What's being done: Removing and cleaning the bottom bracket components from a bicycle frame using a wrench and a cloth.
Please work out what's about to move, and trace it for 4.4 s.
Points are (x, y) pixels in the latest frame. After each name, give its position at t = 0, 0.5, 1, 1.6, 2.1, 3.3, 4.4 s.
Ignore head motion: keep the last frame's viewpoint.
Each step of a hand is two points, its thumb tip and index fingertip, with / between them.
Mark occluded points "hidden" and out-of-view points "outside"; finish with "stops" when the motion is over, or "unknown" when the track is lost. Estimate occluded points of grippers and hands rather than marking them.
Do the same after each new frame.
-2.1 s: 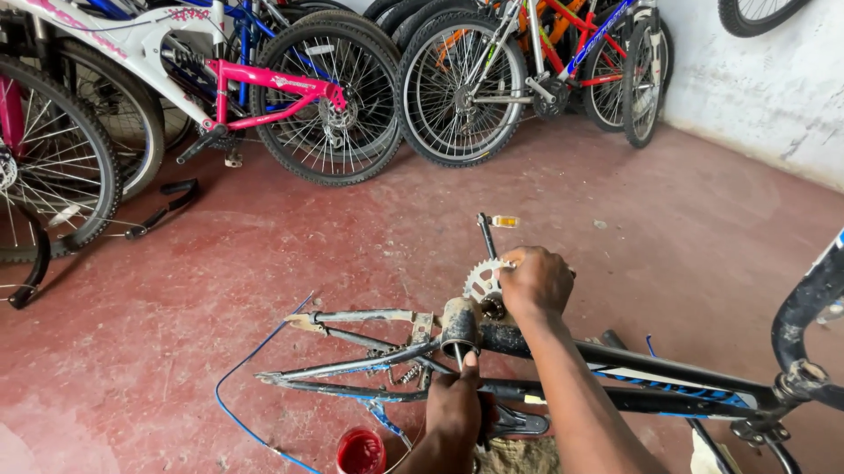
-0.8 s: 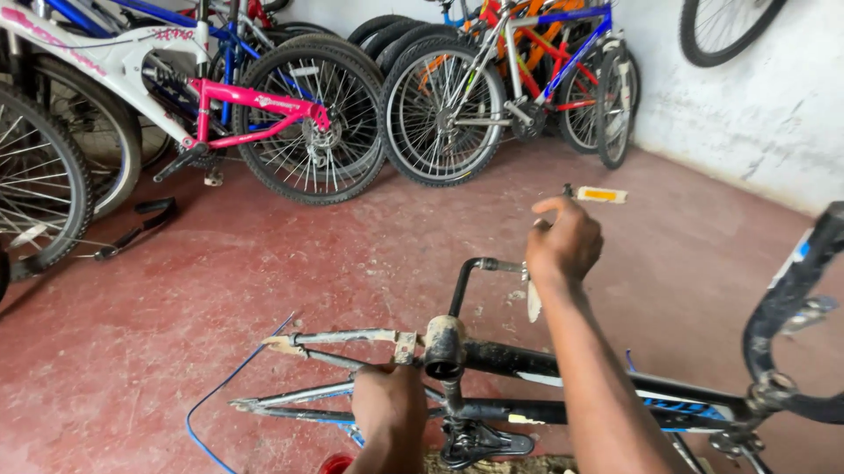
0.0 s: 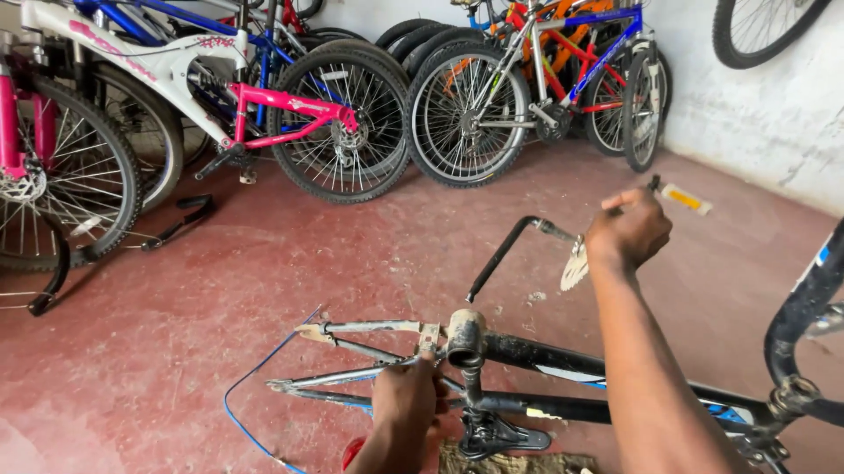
one-piece crank with chainring and pedal: (570, 250) (599, 309) outside outside outside outside outside
pale yellow cleaning cloth: outside outside outside outside outside outside (442, 301)
left hand: (425, 351)/(443, 380) (501, 318)/(511, 346) outside outside (588, 438)/(584, 431) (634, 450)/(644, 473) (446, 302)/(430, 310)
right hand: (615, 216)/(607, 210) (616, 224)/(593, 229) (629, 468)/(620, 467) outside (576, 467)/(581, 468) outside (789, 189)/(747, 207)

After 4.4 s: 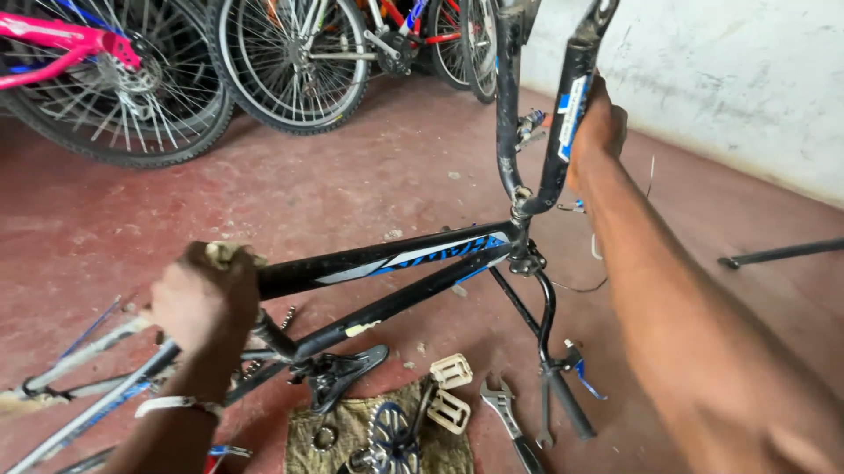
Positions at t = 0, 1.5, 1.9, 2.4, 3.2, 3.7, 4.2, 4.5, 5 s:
pale yellow cleaning cloth: (227, 255) (279, 436) (139, 449) (94, 452) (165, 449) (110, 464) outside outside outside
left hand: (239, 257)/(220, 270) (182, 299)/(187, 308) (175, 294)/(186, 309) (189, 294)/(191, 307) (183, 294)/(183, 310) stops
right hand: (599, 73)/(566, 103) (342, 349)/(342, 323) (279, 312)/(278, 289) (275, 324)/(283, 331) (300, 344)/(309, 329) (279, 323)/(290, 292) (280, 318)/(266, 350) (273, 316)/(287, 324) (293, 319)/(309, 336)

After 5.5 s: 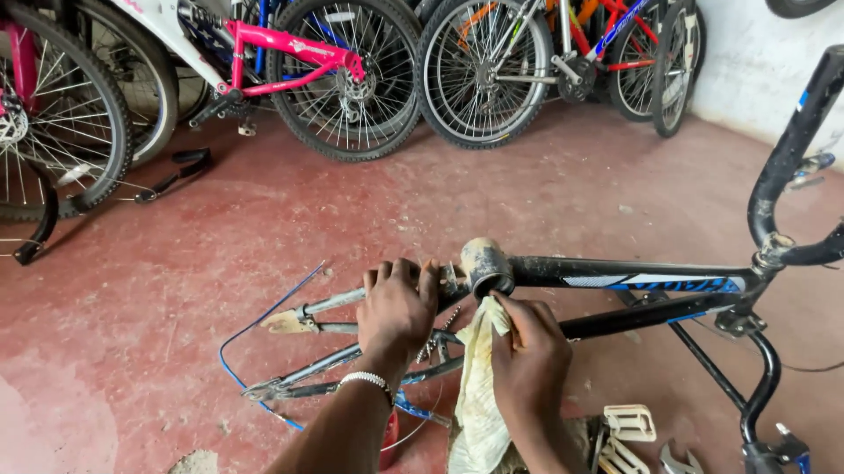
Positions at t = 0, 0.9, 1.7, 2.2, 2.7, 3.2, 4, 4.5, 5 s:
pale yellow cleaning cloth: (479, 384) (461, 383) (461, 383) (440, 386) (463, 347) (464, 370) (459, 377) (469, 372) (451, 374)
right hand: (507, 336)/(499, 299) (492, 313)/(489, 296) (489, 319)/(490, 296) (488, 320)/(483, 304) (512, 307)/(494, 284) (489, 299)/(479, 284) (504, 301)/(499, 322) (505, 298)/(513, 298) (507, 335)/(493, 334)

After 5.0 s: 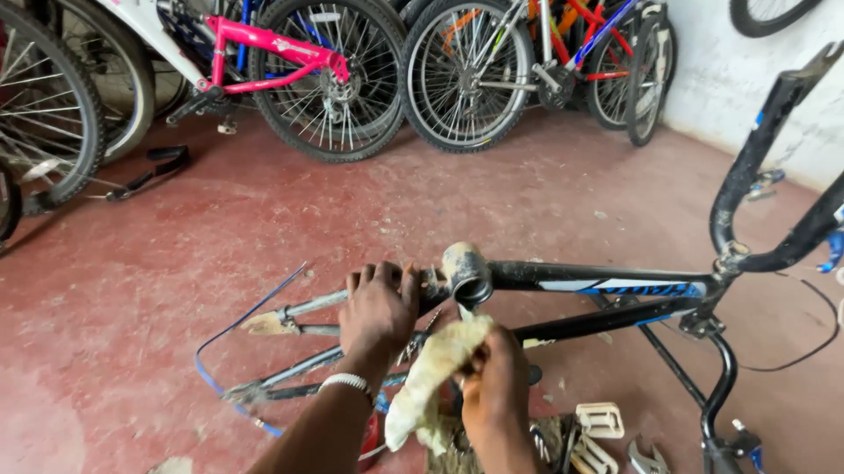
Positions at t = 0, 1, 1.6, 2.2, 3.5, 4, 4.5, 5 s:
pale yellow cleaning cloth: (433, 375) (423, 408) (423, 370) (439, 393) (418, 375) (433, 360) (436, 355) (428, 364)
left hand: (414, 273)/(395, 281) (409, 273)/(391, 285) (411, 275)/(392, 286) (414, 274)/(393, 287) (409, 276)/(390, 287) (411, 273)/(394, 299) (407, 273)/(392, 302) (409, 275)/(388, 285)
right hand: (487, 336)/(474, 335) (449, 314)/(463, 300) (466, 291)/(460, 289) (498, 310)/(494, 301) (452, 299)/(453, 321) (489, 284)/(474, 285) (482, 278)/(462, 285) (490, 291)/(467, 291)

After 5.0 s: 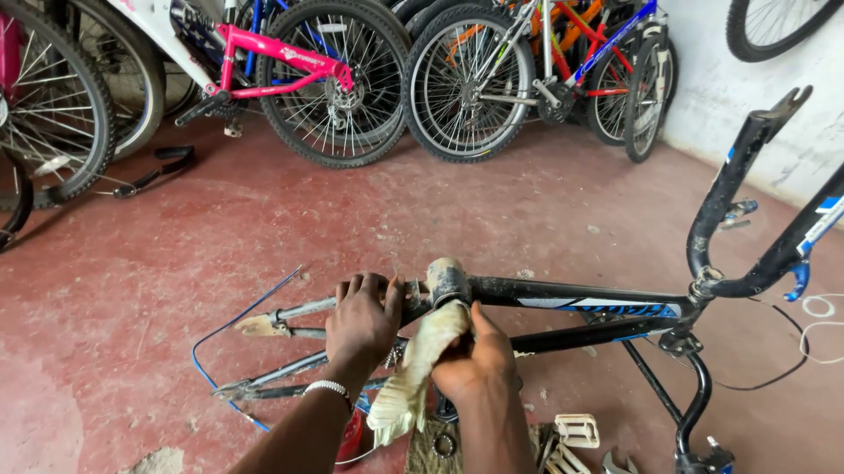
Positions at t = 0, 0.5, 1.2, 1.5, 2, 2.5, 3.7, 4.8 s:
pale yellow cleaning cloth: (415, 369) (404, 370) (417, 384) (430, 383) (429, 390) (421, 389) (406, 388) (414, 378)
right hand: (480, 300)/(457, 300) (476, 292)/(472, 299) (453, 335)/(451, 315) (476, 352)/(466, 350) (469, 321)/(478, 309) (465, 305)/(472, 318) (440, 311)/(450, 311) (480, 300)/(473, 305)

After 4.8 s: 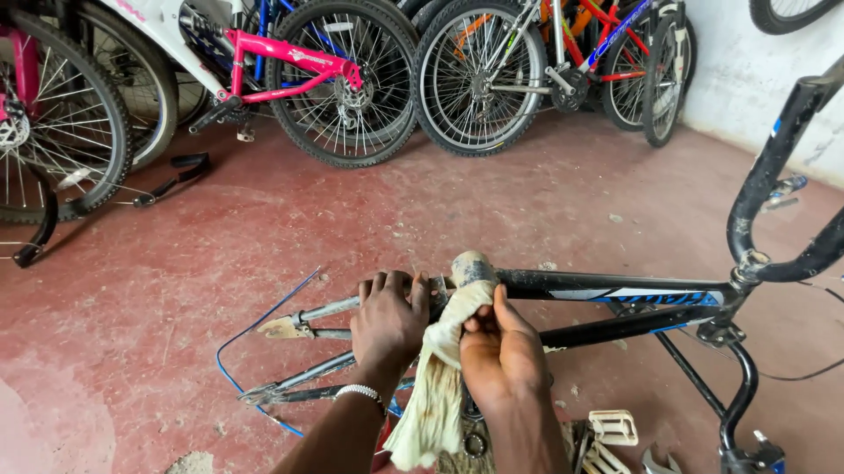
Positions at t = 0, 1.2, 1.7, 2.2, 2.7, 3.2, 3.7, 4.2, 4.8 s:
pale yellow cleaning cloth: (438, 375) (428, 388) (462, 388) (469, 389) (469, 340) (453, 356) (458, 353) (455, 354) (450, 356)
right hand: (503, 292)/(495, 297) (462, 315)/(458, 302) (514, 327)/(514, 317) (492, 330)/(491, 334) (475, 293)/(469, 273) (465, 282)/(469, 271) (478, 286)/(485, 266) (488, 282)/(491, 274) (482, 287)/(488, 308)

